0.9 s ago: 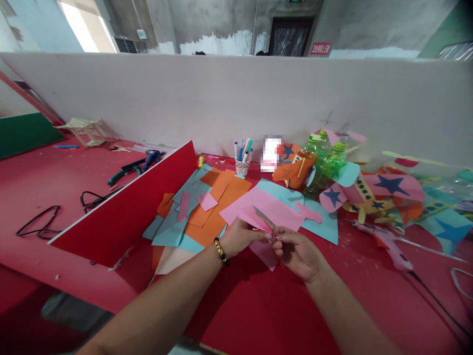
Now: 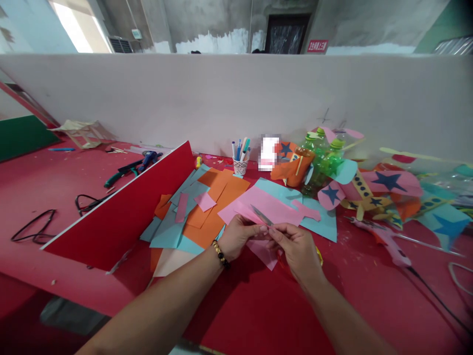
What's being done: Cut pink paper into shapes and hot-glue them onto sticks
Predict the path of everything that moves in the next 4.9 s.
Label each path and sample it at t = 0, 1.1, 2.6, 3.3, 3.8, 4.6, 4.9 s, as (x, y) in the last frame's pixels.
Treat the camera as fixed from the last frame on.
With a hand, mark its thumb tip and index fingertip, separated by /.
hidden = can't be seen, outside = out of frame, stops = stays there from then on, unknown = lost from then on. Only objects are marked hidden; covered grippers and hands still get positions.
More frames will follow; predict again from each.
folded pink paper strip: (262, 232) (256, 221) (264, 234) (267, 241) (267, 242) (266, 245) (246, 230)
left hand: (269, 228)/(269, 227) (262, 218)/(258, 223) (259, 234)/(262, 227) (265, 244)/(260, 246) (266, 247)/(261, 250) (265, 248)/(258, 250) (249, 224)/(244, 229)
right hand: (270, 229)/(268, 230) (271, 228)/(270, 231) (272, 235)/(276, 242) (270, 241)/(274, 246) (268, 244)/(269, 248) (268, 242)/(273, 250) (295, 222)/(299, 230)

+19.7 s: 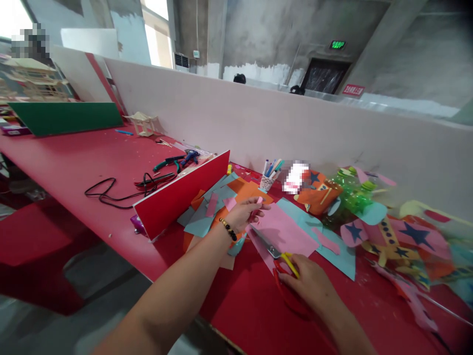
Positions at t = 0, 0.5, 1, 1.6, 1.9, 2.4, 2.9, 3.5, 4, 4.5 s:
scissors with red and yellow handles: (275, 253) (314, 261) stops
folded pink paper strip: (259, 202) (293, 242) (298, 250) (298, 250) (299, 244) (300, 241) (291, 236) (294, 242) (325, 258) hidden
left hand: (265, 204)/(266, 202) (295, 246)/(301, 234) (304, 254)/(304, 239) (303, 255)/(294, 251) (295, 245)/(288, 241) (298, 241)/(295, 234) (289, 232)/(282, 218) (293, 237)/(284, 226) (274, 213)/(266, 209) (255, 214)/(254, 204)
right hand: (284, 271)/(285, 263) (299, 246)/(294, 243) (305, 245)/(301, 250) (308, 245)/(306, 254) (314, 244)/(316, 252) (313, 243)/(317, 254) (309, 244)/(314, 246) (300, 252)/(301, 258) (319, 245)/(317, 249) unknown

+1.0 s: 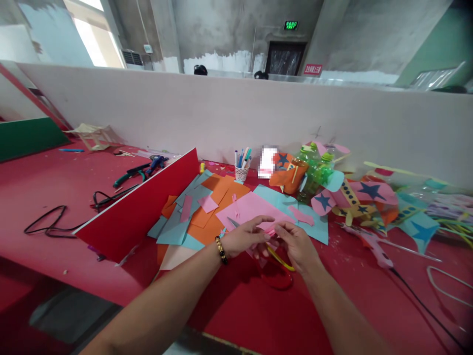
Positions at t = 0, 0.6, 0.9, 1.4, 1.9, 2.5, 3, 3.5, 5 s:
folded pink paper strip: (271, 233) (271, 232) (272, 226) (272, 223) (265, 221) (268, 226) (299, 232) hidden (308, 222)
left hand: (274, 236)/(275, 220) (273, 237)/(267, 235) (266, 229)/(261, 226) (269, 225)/(266, 219) (260, 218)/(254, 206) (264, 221)/(257, 213) (243, 203)/(238, 200) (230, 208)/(229, 198) (229, 189)/(225, 184)
right hand: (275, 226)/(274, 232) (278, 226)/(279, 234) (284, 223)/(287, 230) (282, 222)/(289, 231) (280, 224)/(286, 224) (272, 234)/(275, 240) (290, 222)/(291, 227) unknown

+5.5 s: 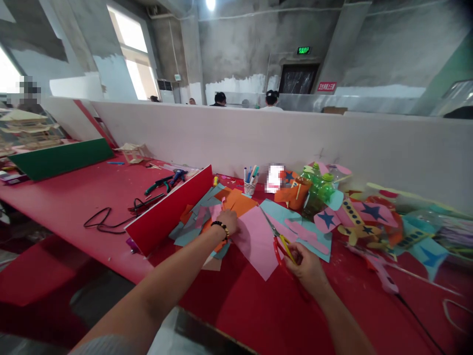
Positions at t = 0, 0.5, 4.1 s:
scissors with red and yellow handles: (278, 237) (286, 238) (288, 255)
large pink paper sheet: (259, 240) (236, 220) (252, 231)
left hand: (241, 230)/(234, 219) (220, 216)/(218, 212) (163, 278)/(173, 252)
right hand: (286, 258)/(286, 251) (290, 251)/(291, 248) (255, 261)/(250, 243)

